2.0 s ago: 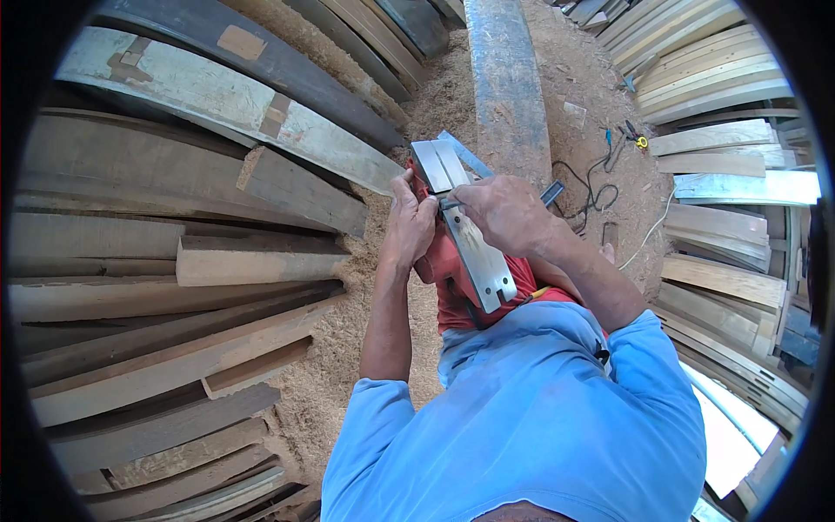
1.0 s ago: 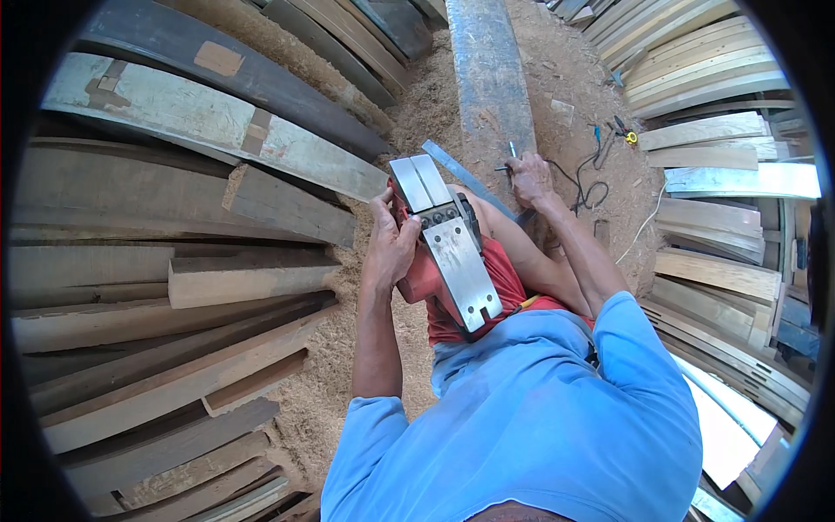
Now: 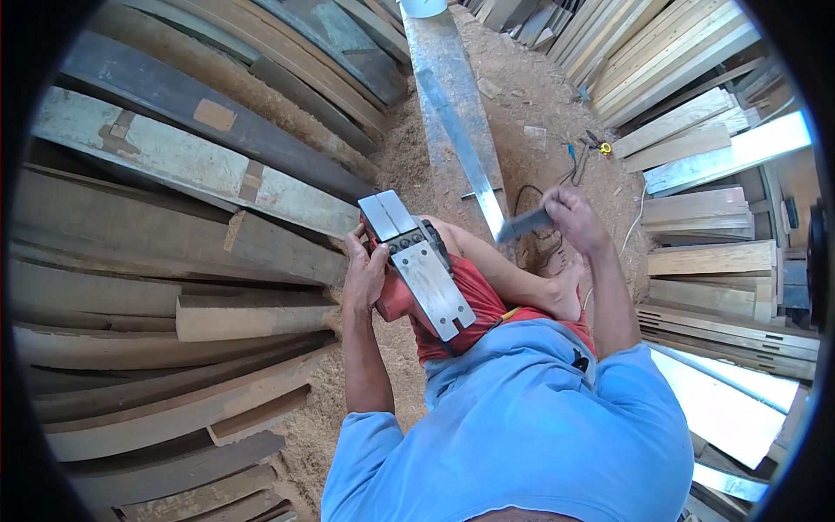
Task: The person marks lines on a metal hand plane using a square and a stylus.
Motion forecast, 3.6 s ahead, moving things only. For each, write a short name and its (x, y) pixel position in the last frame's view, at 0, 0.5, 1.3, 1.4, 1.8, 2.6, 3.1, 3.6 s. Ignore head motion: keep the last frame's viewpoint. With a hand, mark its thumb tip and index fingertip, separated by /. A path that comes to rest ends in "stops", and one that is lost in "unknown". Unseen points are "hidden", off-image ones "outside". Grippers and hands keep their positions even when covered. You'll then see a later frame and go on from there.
steel try square with black handle: (475, 176) (488, 270) (409, 334) (407, 332) (402, 334) (399, 336) (400, 335) (423, 318)
right hand: (540, 211)/(536, 210) (490, 268)/(488, 265) (419, 328)/(424, 350) (417, 329)/(421, 350) (418, 322)/(420, 344) (413, 326)/(417, 348) (414, 322)/(417, 344) (441, 304)/(436, 326)

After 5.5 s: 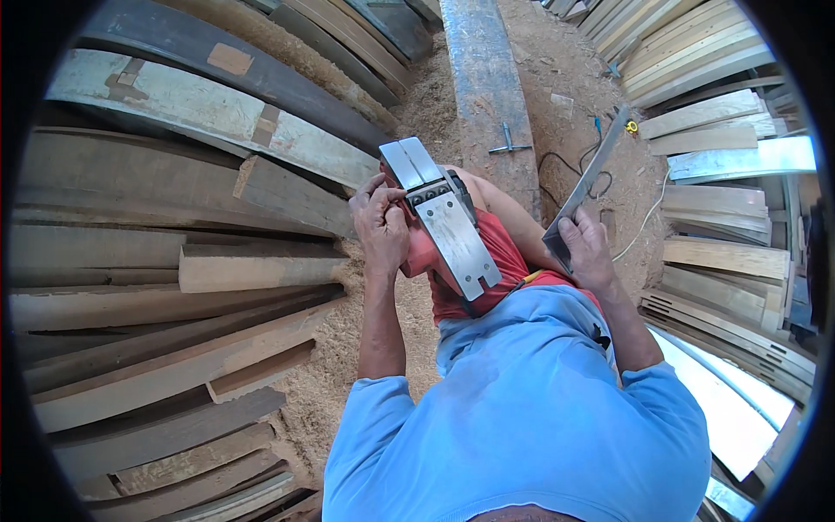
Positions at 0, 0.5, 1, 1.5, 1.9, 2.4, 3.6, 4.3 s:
steel try square with black handle: (583, 187) (555, 230) (599, 172) (564, 164) (528, 120) (479, 189) (473, 205) (414, 228)
right hand: (562, 220)/(555, 225) (567, 292)/(562, 280) (623, 240)/(624, 222) (591, 230)/(598, 230) (592, 206)/(593, 196) (545, 227)/(542, 221) (540, 242)/(535, 236) (517, 260)/(511, 258)

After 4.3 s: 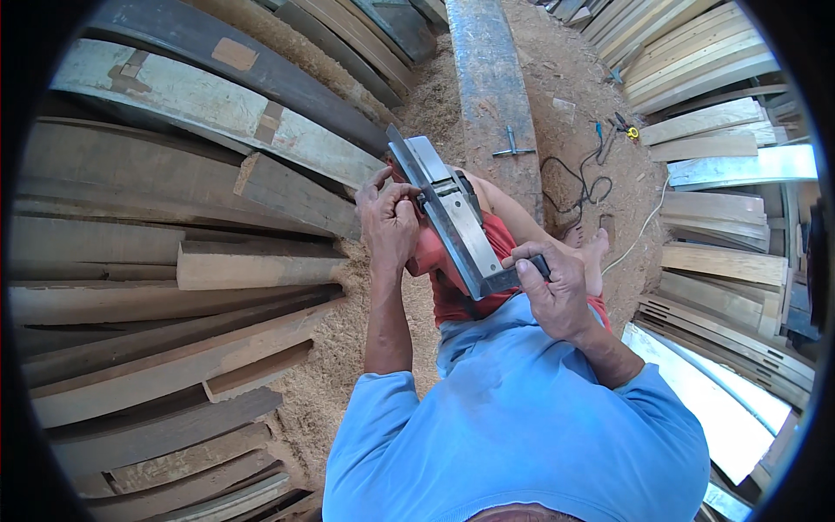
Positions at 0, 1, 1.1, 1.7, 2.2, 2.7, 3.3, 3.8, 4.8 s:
T-handle socket wrench: (513, 146) (513, 146) (513, 146) (513, 146) (510, 140) (513, 139) (431, 177) (465, 162) (460, 177)
steel try square with black handle: (441, 224) (445, 224) (473, 190) (484, 152) (470, 139) stops
left hand: (398, 206)/(414, 191) (395, 206)/(411, 194) (396, 208)/(408, 193) (408, 198)/(389, 177) (395, 190)/(391, 176) (414, 195)/(393, 174) (408, 185)/(395, 172) (418, 192)/(394, 172) (418, 191)/(394, 173)
right hand: (522, 262)/(515, 260) (525, 255)/(520, 250) (541, 220)/(535, 215) (537, 184)/(545, 175) (512, 161)/(509, 150) (514, 152)/(517, 147) (448, 195)/(456, 192) (476, 171)/(479, 174) (472, 178)/(469, 187)

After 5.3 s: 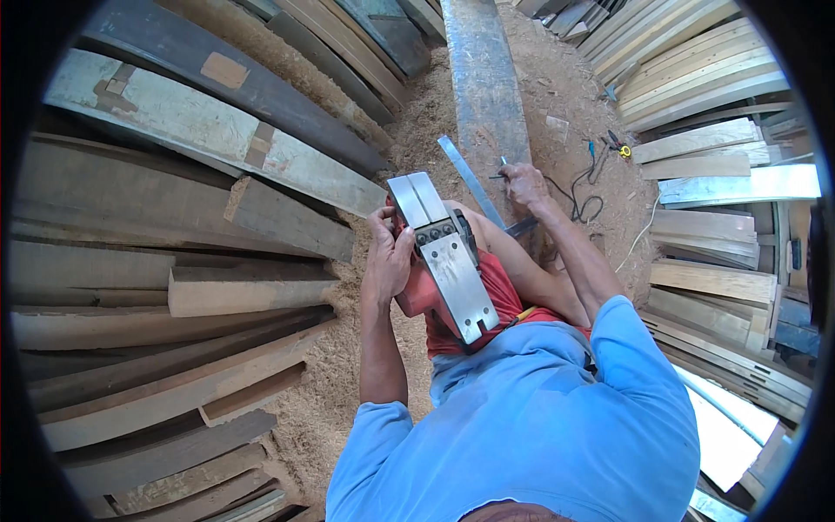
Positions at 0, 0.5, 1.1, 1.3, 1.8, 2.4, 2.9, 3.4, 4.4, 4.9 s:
steel try square with black handle: (476, 189) (477, 195) hidden hidden (516, 395) (455, 374) (440, 377) (444, 372) (437, 377) (436, 378)
right hand: (504, 179)/(500, 172) (527, 216)/(533, 212) (616, 196)/(586, 187) (602, 216)/(572, 216) (518, 311)/(495, 301) (453, 353)/(451, 371) (443, 359)/(449, 378) (446, 348)/(444, 372) stops

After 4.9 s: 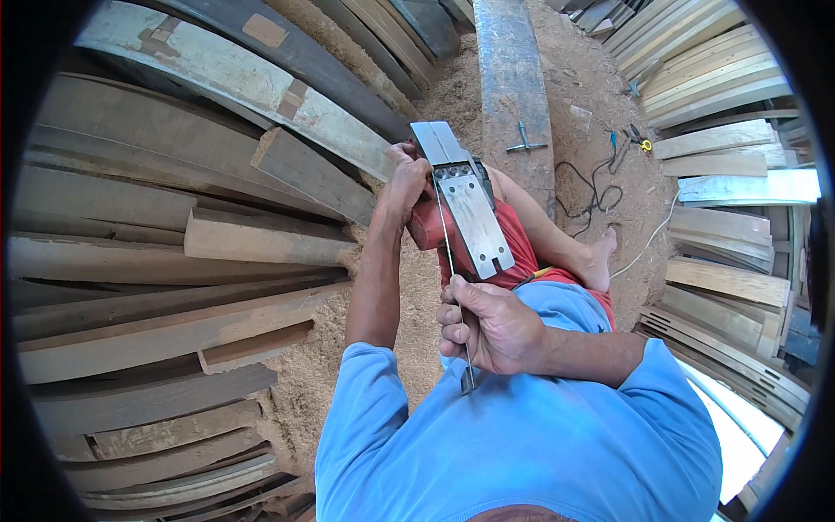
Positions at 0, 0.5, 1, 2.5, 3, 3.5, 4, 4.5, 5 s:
steel try square with black handle: (451, 264) (452, 262) (467, 251) (502, 133) (505, 127) (518, 133) (523, 177) (540, 128) (540, 131)
left hand: (426, 165)/(413, 150) (425, 164)/(414, 151) (424, 166)/(411, 152) (423, 177)/(406, 161) (421, 176)/(403, 159) (428, 183)/(405, 160) (411, 170)/(405, 160) (425, 177)/(402, 160) (426, 179)/(405, 157)
right hand: (459, 272)/(454, 297) (460, 275)/(456, 299) (478, 267)/(466, 289) (568, 220)/(549, 191) (566, 223)/(549, 196) (544, 222)/(541, 193) (549, 285)/(537, 271) (538, 192)/(540, 180) (541, 203)/(544, 182)

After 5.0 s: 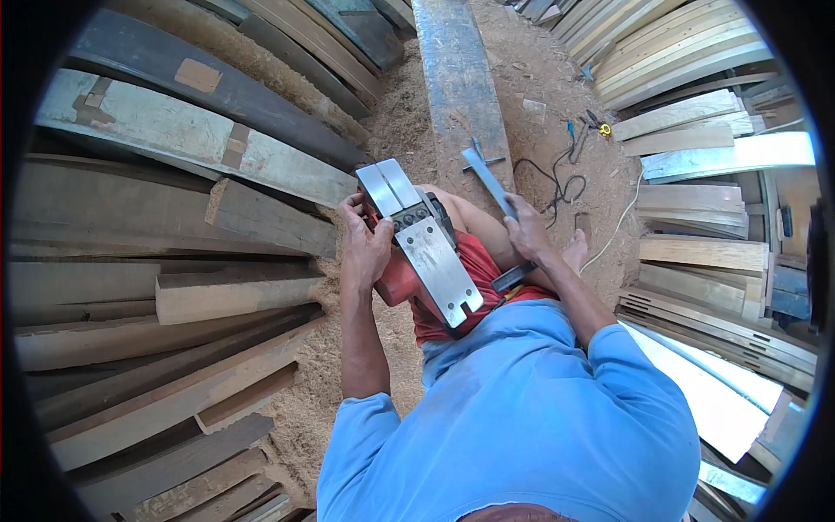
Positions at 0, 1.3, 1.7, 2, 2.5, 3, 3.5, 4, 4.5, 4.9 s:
T-handle socket wrench: (480, 157) (483, 156) (491, 156) (468, 183) (430, 210) (416, 215) (409, 222) (407, 221) (416, 219) (411, 226)
steel try square with black handle: (501, 198) (464, 188) stops
right hand: (506, 217)/(507, 194) (488, 176)/(485, 165) (491, 164)/(496, 159) (481, 190)/(478, 179) (455, 213)/(442, 203) (442, 222)/(431, 210) (431, 224)/(416, 214) (436, 225)/(416, 215) (426, 216)/(415, 220) (434, 226)/(413, 219)

